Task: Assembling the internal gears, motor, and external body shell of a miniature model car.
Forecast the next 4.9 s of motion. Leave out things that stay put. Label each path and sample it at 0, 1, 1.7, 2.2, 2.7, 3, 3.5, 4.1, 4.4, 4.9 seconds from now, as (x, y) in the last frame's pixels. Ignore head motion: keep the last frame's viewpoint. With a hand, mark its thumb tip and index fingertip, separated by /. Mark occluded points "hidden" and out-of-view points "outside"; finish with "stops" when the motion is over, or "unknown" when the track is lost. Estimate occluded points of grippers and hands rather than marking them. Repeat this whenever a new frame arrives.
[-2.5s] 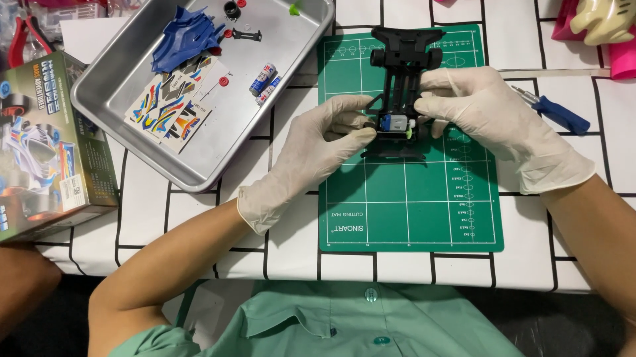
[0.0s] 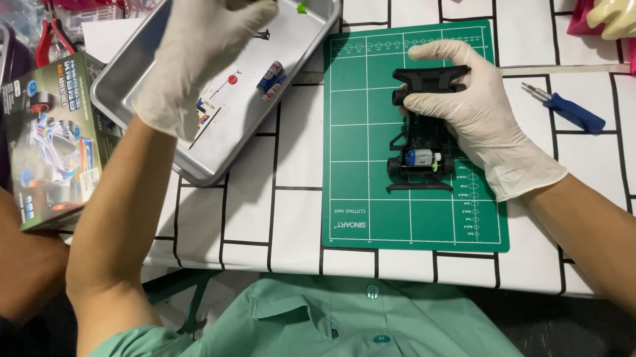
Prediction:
black model car chassis: (422, 130) (407, 136) (404, 142) (404, 141) (404, 141) (403, 140) stops
left hand: (291, 16)/(284, 9) (367, 120)/(369, 93) (368, 125)/(366, 101) (369, 123)/(369, 100) (368, 121)/(369, 96) (368, 118)/(371, 98) (371, 124)/(368, 105) (370, 124)/(367, 105) (367, 122)/(367, 102) (367, 115)/(372, 99)
right hand: (400, 102)/(415, 55) (385, 111)/(396, 75) (381, 115)/(396, 83) stops

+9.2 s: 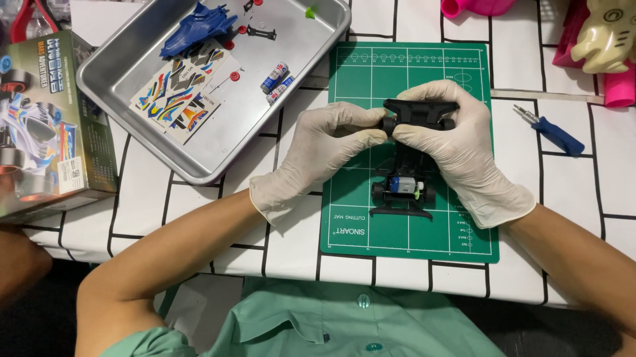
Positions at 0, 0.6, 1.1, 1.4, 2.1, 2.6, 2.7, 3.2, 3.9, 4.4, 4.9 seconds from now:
left hand: (382, 139)/(381, 117) (384, 131)/(386, 107) (383, 139)/(382, 116) (384, 142)/(383, 120) (383, 137)/(380, 115) (385, 142)/(380, 123) (385, 143)/(380, 123) (387, 146)/(378, 129) (389, 142)/(385, 122) stops
right hand: (392, 130)/(406, 101) (394, 124)/(409, 94) (391, 131)/(405, 102) (392, 133)/(406, 104) (392, 130)/(405, 99) (389, 135)/(402, 107) (389, 135)/(402, 108) (387, 137)/(399, 110) (395, 134)/(401, 94) (393, 136)/(399, 98) (395, 132)/(401, 89)

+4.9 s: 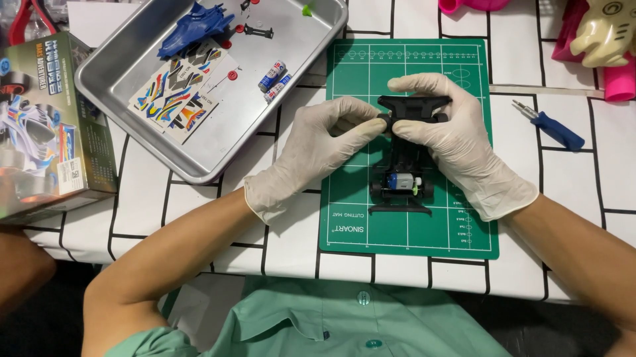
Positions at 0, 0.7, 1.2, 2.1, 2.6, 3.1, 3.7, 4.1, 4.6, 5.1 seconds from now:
black model car chassis: (406, 155) (411, 155) (385, 144) (378, 144) (388, 137) (388, 143) (387, 145) (387, 145) (384, 147) (382, 148)
small black tire: (385, 120) (387, 121) (365, 107) (360, 103) (365, 103) (361, 110) hidden hidden hidden hidden
left hand: (383, 128)/(380, 118) (387, 138)/(383, 121) (368, 113)/(372, 101) (365, 111)/(369, 99) (368, 118)/(363, 94) (362, 118)/(360, 98) (363, 124)/(370, 103) (362, 125)/(370, 104) (361, 124)/(369, 103) (355, 112)/(358, 106)
right hand: (392, 130)/(398, 86) (392, 130)/(401, 66) (406, 119)/(404, 76) (402, 122)/(403, 87) (408, 115)/(411, 72) (408, 111)/(401, 97) (391, 123)/(381, 104) (388, 112)/(382, 107) (391, 112)/(381, 107) (399, 107)/(390, 100)

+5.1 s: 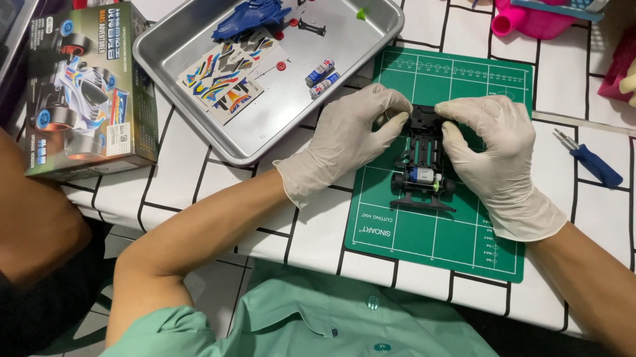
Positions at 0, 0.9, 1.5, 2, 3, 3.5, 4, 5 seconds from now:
blue car body shell: (251, 17) (251, 17) (265, 20) (268, 7) (312, 16) (340, 18) (344, 18) (462, 121)
left hand: (404, 117)/(407, 112) (268, 30)/(265, 12) (244, 40)/(254, 33) (251, 20)/(250, 16) outside/(278, 2) (306, 13)/(313, 17) outside (423, 121)/(436, 76)
right hand: (448, 119)/(441, 111) (456, 117)/(447, 107) (457, 117)/(448, 108) (455, 118)/(448, 111) (454, 118)/(446, 111) (454, 117)/(445, 110) (478, 102)/(465, 91) (509, 110)/(487, 91)

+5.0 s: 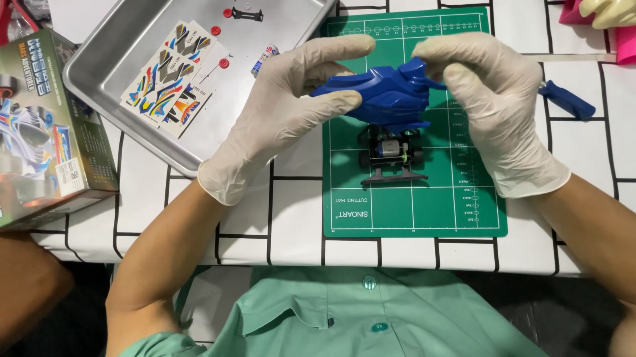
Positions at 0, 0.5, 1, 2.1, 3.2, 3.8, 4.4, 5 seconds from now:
blue car body shell: (383, 95) (382, 97) (398, 98) (369, 111) (382, 83) (394, 85) (396, 120) (395, 127)
left hand: (359, 98)/(366, 46) (372, 122)/(379, 52) (382, 132)/(377, 113) (344, 71)/(357, 59) (365, 102)/(351, 28) (370, 114)/(371, 64) (378, 151)/(379, 91) (375, 149)/(375, 88)
right hand: (447, 67)/(426, 50) (415, 96)/(417, 59) (411, 92)/(409, 55) (400, 183)/(391, 71) (409, 143)/(407, 48) (420, 123)/(414, 59) (423, 169)/(402, 90) (423, 174)/(397, 101)

